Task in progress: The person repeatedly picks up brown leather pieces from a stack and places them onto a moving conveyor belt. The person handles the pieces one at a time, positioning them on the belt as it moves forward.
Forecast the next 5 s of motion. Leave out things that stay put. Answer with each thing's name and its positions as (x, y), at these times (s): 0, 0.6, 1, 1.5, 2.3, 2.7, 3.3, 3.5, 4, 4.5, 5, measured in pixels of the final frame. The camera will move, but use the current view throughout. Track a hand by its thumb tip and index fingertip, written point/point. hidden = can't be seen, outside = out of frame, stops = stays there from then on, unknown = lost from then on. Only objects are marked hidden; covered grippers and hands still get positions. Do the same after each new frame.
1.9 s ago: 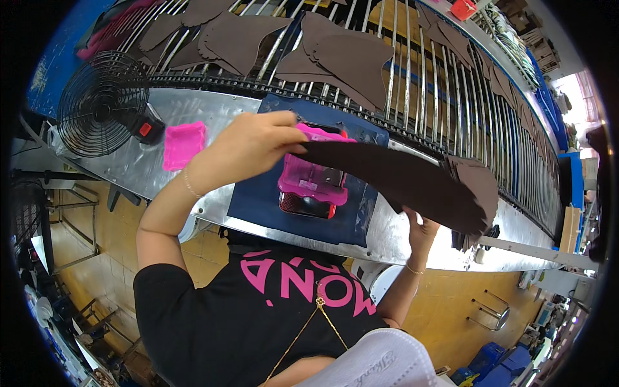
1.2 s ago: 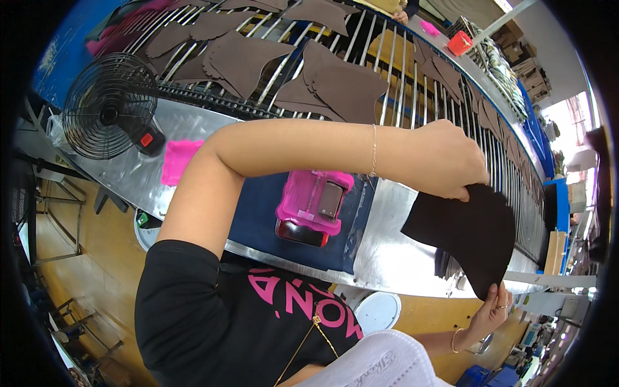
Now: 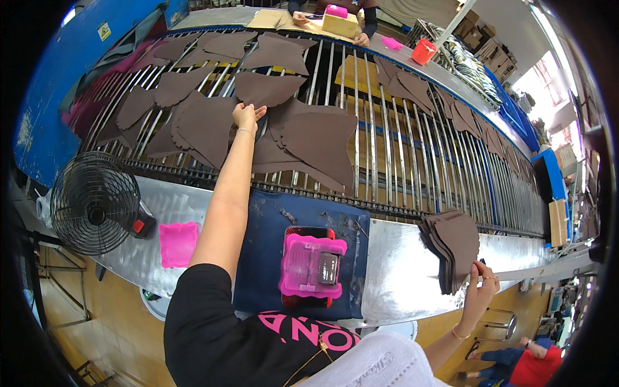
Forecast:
brown scalloped leather piece: (458, 242) (458, 242) (458, 242) (472, 194) (311, 199) (391, 266) (451, 201) (401, 150) (371, 159) stops
brown scalloped leather piece: hidden hidden hidden hidden (457, 241) (457, 241) (457, 241) (457, 241) (457, 241) (457, 241) (476, 218)
left hand: (251, 105)/(240, 103) (256, 106)/(258, 107) (243, 150)/(236, 166) (308, 191)/(309, 182) (201, 226)/(201, 217) (301, 250)/(303, 241) (357, 181)/(366, 154) (274, 171)/(276, 145) (230, 185)/(227, 158) (253, 181)/(256, 161) (270, 196)/(275, 177)
right hand: (476, 267)/(477, 265) (468, 274)/(470, 274) (457, 271)/(465, 275) (485, 261)/(488, 247) (352, 267)/(351, 261) (401, 285)/(402, 279) (452, 238)/(457, 236) (402, 180)/(408, 175) (412, 193)/(416, 193) (456, 270)/(462, 277) (480, 249)/(484, 244)

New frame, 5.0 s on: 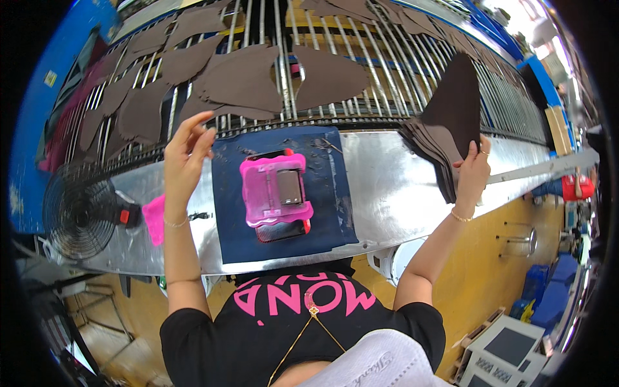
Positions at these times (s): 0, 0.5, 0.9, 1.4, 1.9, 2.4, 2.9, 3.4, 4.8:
brown scalloped leather piece: (457, 106) (254, 80) (266, 112) (409, 159) (358, 73) (322, 84) (274, 104) stops
brown scalloped leather piece: hidden (448, 143) (448, 143) (448, 143) (448, 143) (448, 143) (448, 143) (448, 143) (210, 104)
left hand: (211, 133)/(212, 115) (160, 144)/(164, 143) (166, 189)/(164, 187) (296, 183)/(290, 177) (241, 140)/(238, 118) (201, 161)/(195, 141) (213, 152)/(213, 134) (213, 164)/(209, 145) (136, 172)/(139, 167)
right hand: (473, 143)/(476, 137) (314, 151)/(318, 139) (318, 181)/(317, 175) (429, 195)/(432, 187) (415, 106)/(415, 101) (371, 94)/(375, 90) (461, 172)/(467, 176) (458, 172)/(469, 187) (292, 166)/(293, 149)

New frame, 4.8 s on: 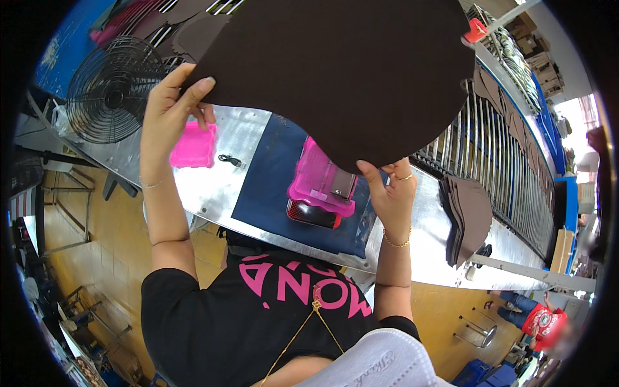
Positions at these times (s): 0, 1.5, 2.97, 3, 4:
brown scalloped leather piece: (348, 68) (446, 139) (390, 69) stops
brown scalloped leather piece: (473, 213) (473, 213) (473, 213) (473, 213) (396, 76)
left hand: (211, 81)/(215, 79) (483, 83)/(496, 74) (265, 88)/(273, 93) (265, 89)/(273, 94) (298, 103)/(298, 79)
right hand: (360, 163)/(370, 149) (458, 182)/(457, 184) (464, 246)/(469, 255) (463, 246)/(469, 254) (430, 165)/(445, 160)

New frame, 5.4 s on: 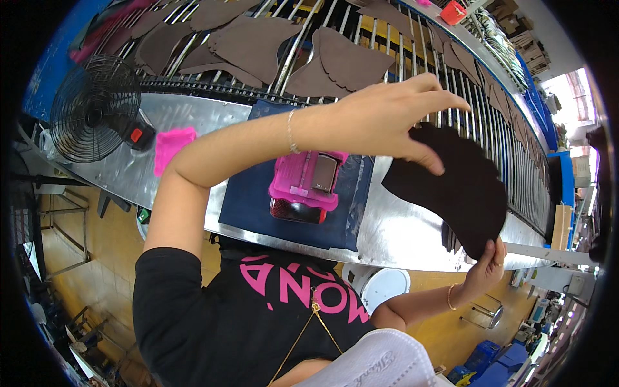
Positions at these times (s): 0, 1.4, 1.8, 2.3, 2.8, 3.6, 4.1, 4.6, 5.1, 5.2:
brown scalloped leather piece: (457, 184) (338, 62) stops
brown scalloped leather piece: (467, 199) (467, 199) (475, 200) (379, 81) (326, 104) (469, 199) (436, 148) (300, 17) (283, 23) (285, 21)
left hand: (435, 153)/(441, 127) (316, 56)/(309, 40) (283, 64)/(281, 44) (259, 60)/(264, 50) (202, 116)/(205, 108) (381, 165)/(400, 137) (403, 108)/(410, 98) (275, 29)/(272, 30) (262, 26)/(252, 30) (263, 19)/(254, 23)
right hand: (492, 241)/(495, 236) (457, 230)/(461, 248) (480, 225)/(483, 221) (388, 157)/(400, 147) (351, 179)/(353, 173) (497, 255)/(501, 252) (524, 202)/(540, 188) (473, 226)/(477, 222) (465, 234)/(469, 235) (467, 233)/(470, 237)

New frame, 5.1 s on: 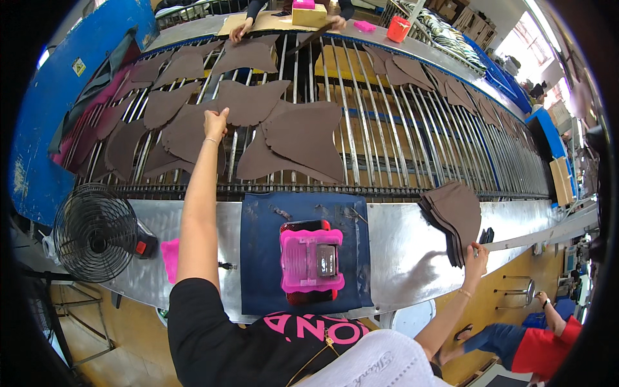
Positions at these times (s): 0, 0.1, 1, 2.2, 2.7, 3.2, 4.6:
brown scalloped leather piece: (458, 211) (458, 211) (458, 211) (314, 198) (424, 248) (432, 156) (361, 140)
left hand: (228, 109)/(219, 114) (227, 103)/(220, 108) (244, 176)/(246, 165) (206, 241)/(207, 234) (328, 254)/(329, 246) (305, 223)/(307, 206) (250, 230)/(257, 221)
right hand: (472, 247)/(475, 246) (473, 243)/(478, 245) (471, 242)/(482, 244) (359, 250)/(356, 248) (435, 270)/(438, 264) (435, 219)/(442, 209) (462, 242)/(475, 249)

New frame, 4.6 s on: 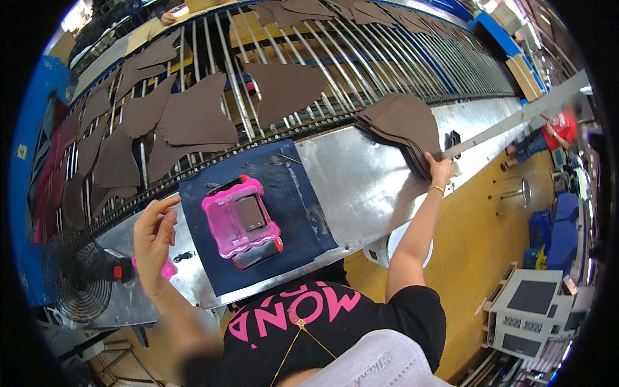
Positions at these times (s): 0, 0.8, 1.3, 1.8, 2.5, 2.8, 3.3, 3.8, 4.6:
brown scalloped leather piece: (406, 119) (259, 93) (160, 172) (259, 181) (336, 103) (276, 87) (254, 104) stops
left hand: (174, 212)/(178, 201) (185, 191)/(171, 154) (107, 246)/(102, 235) (184, 223)/(182, 222) (241, 163)/(237, 146) (168, 194)/(159, 176) (158, 205)/(146, 186) (168, 193)/(160, 173) (159, 203)/(155, 187)
right hand: (427, 155)/(444, 158) (379, 128)/(364, 99) (248, 206)/(249, 196) (323, 196)/(321, 190) (423, 131)/(422, 121) (349, 92)/(349, 87) (363, 91)/(368, 82) (430, 153)/(443, 158) (433, 153)/(449, 155)

